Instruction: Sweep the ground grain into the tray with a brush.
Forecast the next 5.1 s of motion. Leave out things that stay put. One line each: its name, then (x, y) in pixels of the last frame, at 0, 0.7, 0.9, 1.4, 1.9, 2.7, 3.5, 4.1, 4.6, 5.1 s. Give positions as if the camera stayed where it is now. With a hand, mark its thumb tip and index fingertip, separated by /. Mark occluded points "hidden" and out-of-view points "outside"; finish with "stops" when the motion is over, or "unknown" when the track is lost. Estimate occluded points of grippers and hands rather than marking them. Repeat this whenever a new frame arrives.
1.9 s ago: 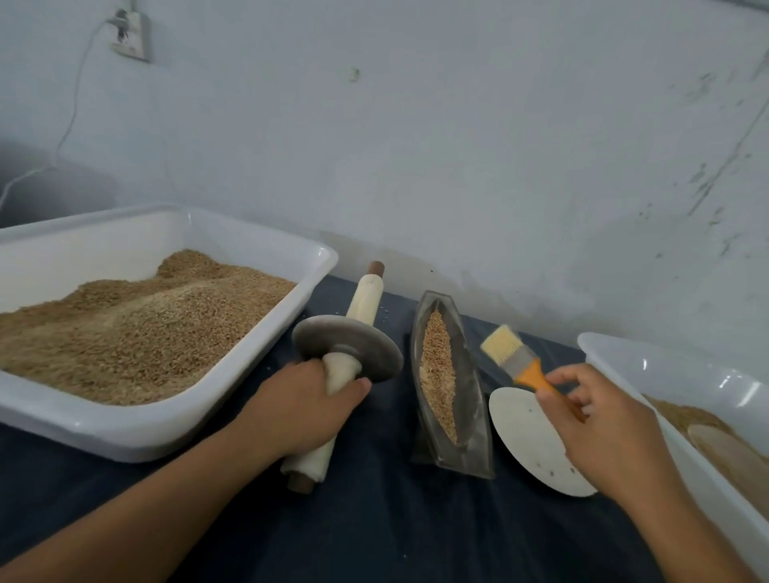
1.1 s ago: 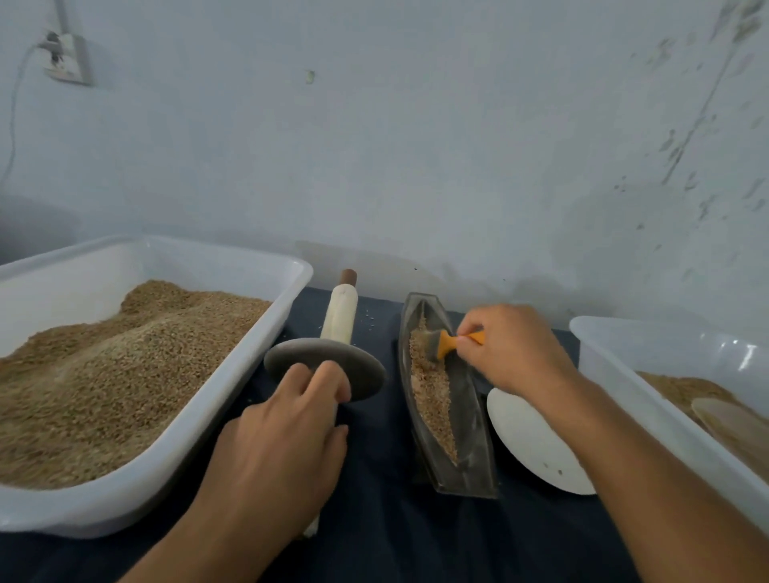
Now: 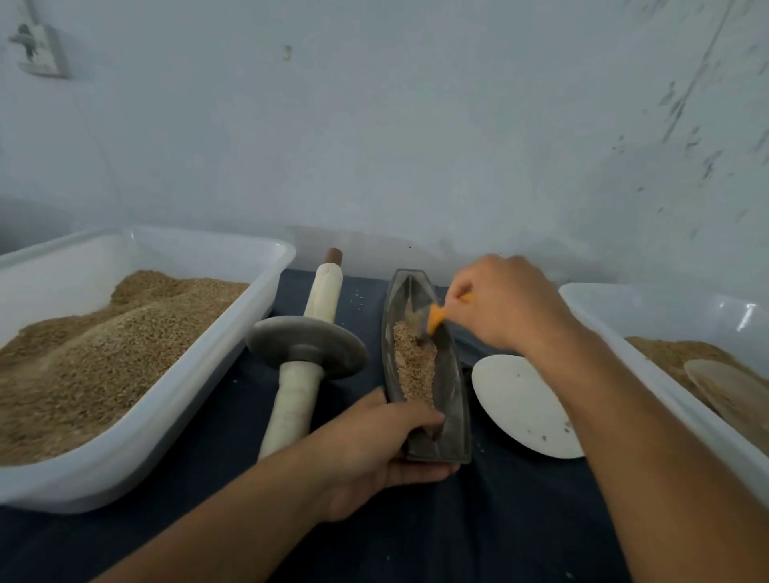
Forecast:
orange-handled brush: (437, 314) (424, 294) (434, 311) (455, 309) (443, 395) (450, 374) (503, 262) (265, 138) (129, 219) (148, 209)
boat-shaped metal grinding trough: (423, 364) (427, 375) (426, 374) (423, 374) (422, 375) (422, 373) (434, 362) (220, 190) (77, 232) (76, 236)
left hand: (445, 416)/(448, 402) (443, 422)/(446, 372) (438, 424)/(444, 376) (426, 384)/(437, 369) (395, 365)/(442, 385) (442, 420)/(444, 396) (435, 427)/(455, 367) (173, 244)/(183, 222) (2, 274)/(48, 224) outside/(13, 206)
right hand: (445, 302)/(450, 310) (433, 286)/(437, 300) (444, 293)/(446, 301) (473, 281)/(475, 299) (453, 345)/(436, 352) (452, 331)/(450, 336) (527, 219)/(526, 225) (296, 93)/(302, 127) (170, 200)/(163, 206) (181, 207)/(175, 209)

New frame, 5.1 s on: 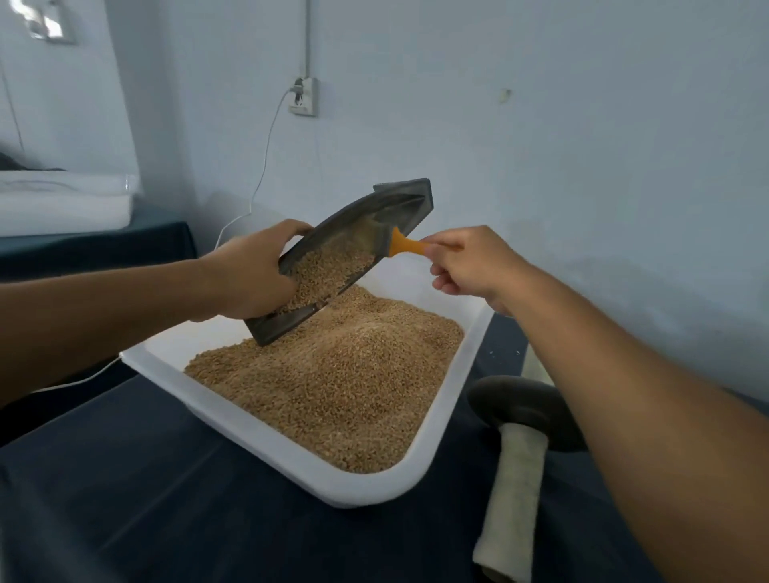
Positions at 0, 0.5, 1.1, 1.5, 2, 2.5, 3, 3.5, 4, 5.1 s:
orange-handled brush: (400, 243) (395, 267) (417, 238) (444, 240) (458, 222) (476, 213) (754, 213) (750, 373) (695, 387) outside
boat-shaped metal grinding trough: (341, 257) (354, 254) (355, 244) (385, 238) (390, 213) (391, 225) (641, 282) (747, 459) (687, 460) (682, 457)
left hand: (301, 280)/(322, 233) (305, 276)/(321, 235) (289, 263)/(313, 219) (298, 260)/(332, 214) (297, 245)/(330, 190) (311, 252)/(370, 188) (614, 349)/(655, 305) outside/(758, 468) (700, 518)/(698, 473) (547, 473)/(527, 468)
right hand: (428, 246)/(418, 245) (433, 267)/(421, 268) (421, 257)/(415, 261) (436, 254)/(423, 241) (448, 235)/(432, 224) (460, 236)/(452, 222) (749, 217)/(717, 225) (743, 381)/(743, 385) (685, 390)/(680, 391) outside

